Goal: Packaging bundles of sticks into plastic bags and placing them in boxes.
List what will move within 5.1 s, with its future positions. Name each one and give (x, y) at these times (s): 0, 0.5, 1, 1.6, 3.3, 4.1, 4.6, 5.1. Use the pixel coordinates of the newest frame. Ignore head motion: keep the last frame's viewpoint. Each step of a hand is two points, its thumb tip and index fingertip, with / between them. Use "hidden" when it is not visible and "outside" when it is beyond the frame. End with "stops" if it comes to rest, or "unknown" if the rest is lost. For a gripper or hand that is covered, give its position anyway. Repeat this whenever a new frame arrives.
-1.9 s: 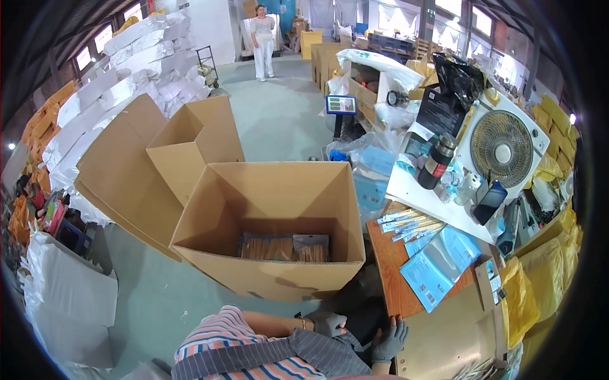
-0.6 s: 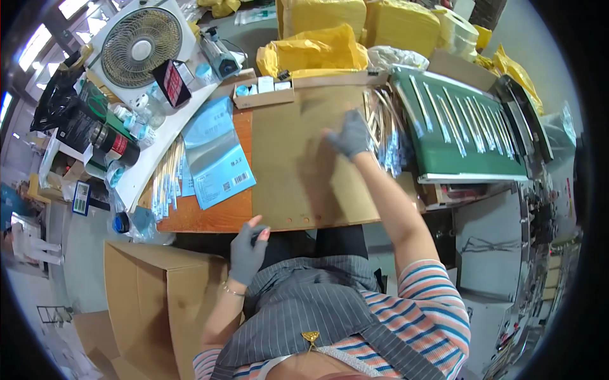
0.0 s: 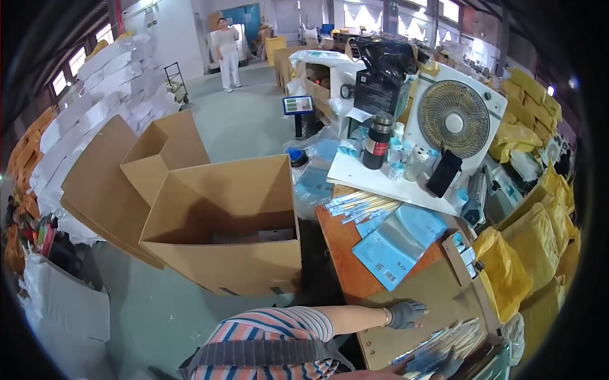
first bundle of wrapped chopsticks: (440, 350) (444, 341) (444, 341) (444, 341) (444, 341) (447, 344) (444, 342) (433, 321)
left hand: (416, 325)/(423, 310) (406, 314)/(414, 304) (388, 334)/(396, 329) (374, 337)/(387, 328) (415, 328)/(417, 315) (436, 324)/(432, 316) (448, 315)/(437, 314) (453, 319)/(438, 329)

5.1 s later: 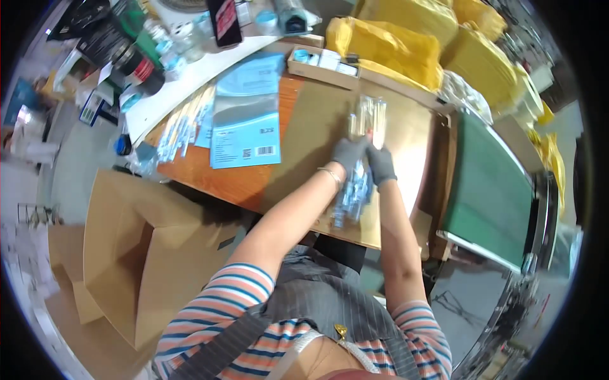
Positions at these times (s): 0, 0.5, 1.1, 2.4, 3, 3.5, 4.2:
first bundle of wrapped chopsticks: (361, 160) (378, 160) (310, 262) (310, 266) (320, 264) (351, 274) (241, 348)
first blue and clear plastic bag: (245, 114) (245, 114) (245, 114) (282, 131) (312, 177) (343, 243) (301, 278)
left hand: (383, 137)/(378, 153) (361, 187)/(360, 128) (331, 241)/(351, 237) (301, 184)/(296, 183) (326, 238)/(322, 230) (334, 238)/(324, 233) (278, 249)/(321, 255)
right hand: (380, 152)/(379, 153) (364, 179)/(382, 128) (325, 218)/(327, 188) (326, 211)/(313, 192) (336, 202)/(326, 197) (387, 231)/(398, 230) (268, 325)/(254, 325)

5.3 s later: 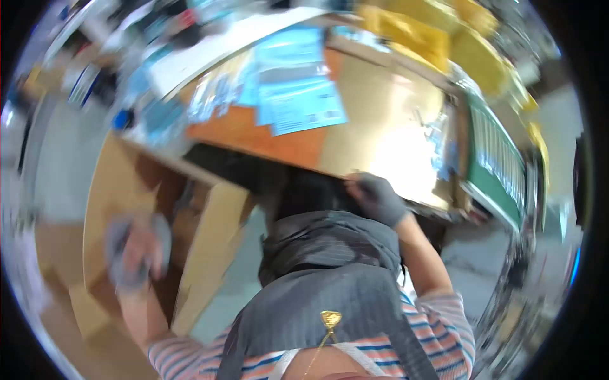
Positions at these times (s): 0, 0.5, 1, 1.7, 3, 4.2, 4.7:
second bundle of wrapped chopsticks: (441, 144) (441, 144) (424, 132) (415, 122) stops
right hand: (357, 191)/(353, 183) (385, 194)/(382, 188) (422, 109)/(446, 116) (408, 176)/(417, 171) (409, 174)/(419, 169) (409, 174)/(418, 170) (402, 168)/(411, 163)

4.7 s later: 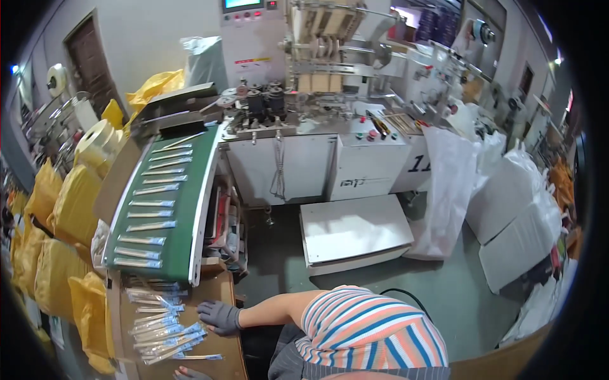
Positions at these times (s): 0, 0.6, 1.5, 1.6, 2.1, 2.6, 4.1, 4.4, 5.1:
second bundle of wrapped chopsticks: (164, 334) (164, 334) (164, 334) (164, 334) (170, 339) (146, 359) (275, 368) (275, 372) outside
second blue and clear plastic bag: outside outside outside outside outside outside outside outside (164, 360)
left hand: (181, 361)/(172, 364) (182, 360)/(177, 364) (185, 354)/(173, 357) (176, 358)/(167, 360) (145, 338)/(158, 336) (170, 369)/(134, 362) outside outside outside
right hand: (211, 327)/(203, 318) (215, 318)/(207, 308) (149, 223)/(150, 213) (146, 260)/(142, 249) (159, 338)/(160, 318) (165, 366)/(137, 347) (224, 377)/(223, 377) (257, 365)/(256, 372) (135, 342)/(133, 344)

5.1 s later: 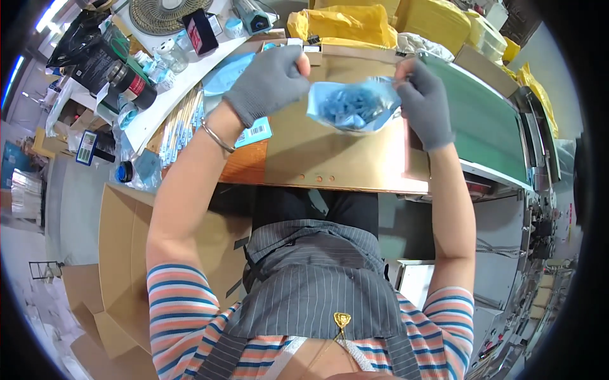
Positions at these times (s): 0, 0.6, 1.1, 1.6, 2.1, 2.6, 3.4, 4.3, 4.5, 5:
second bundle of wrapped chopsticks: (355, 104) (104, 195) (174, 284) hidden hidden hidden hidden hidden hidden hidden
second blue and clear plastic bag: (353, 106) (233, 138) (180, 282) hidden hidden hidden hidden hidden hidden hidden
left hand: (306, 86)/(300, 83) (157, 174)/(189, 149) (163, 276)/(168, 270) (149, 216)/(150, 213) (286, 118)/(284, 105) (309, 118)/(296, 105) unknown
right hand: (402, 83)/(400, 80) (247, 243)/(226, 199) (312, 151)/(307, 138) (332, 180)/(335, 164) (321, 173)/(333, 155) (312, 173)/(328, 153) (317, 175)/(332, 155) stops

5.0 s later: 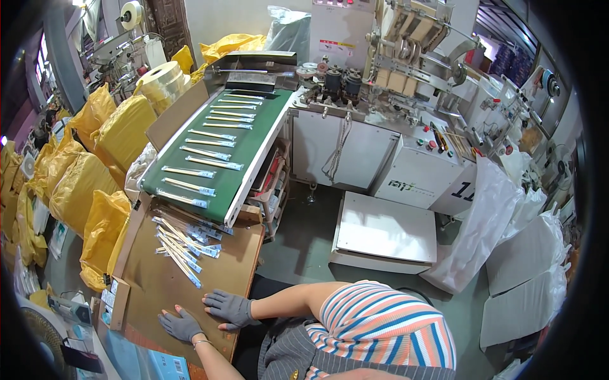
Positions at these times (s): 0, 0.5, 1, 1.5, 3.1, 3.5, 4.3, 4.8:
third bundle of wrapped chopsticks: (184, 247) (184, 247) (184, 247) (184, 247) (173, 293) (179, 280) stops

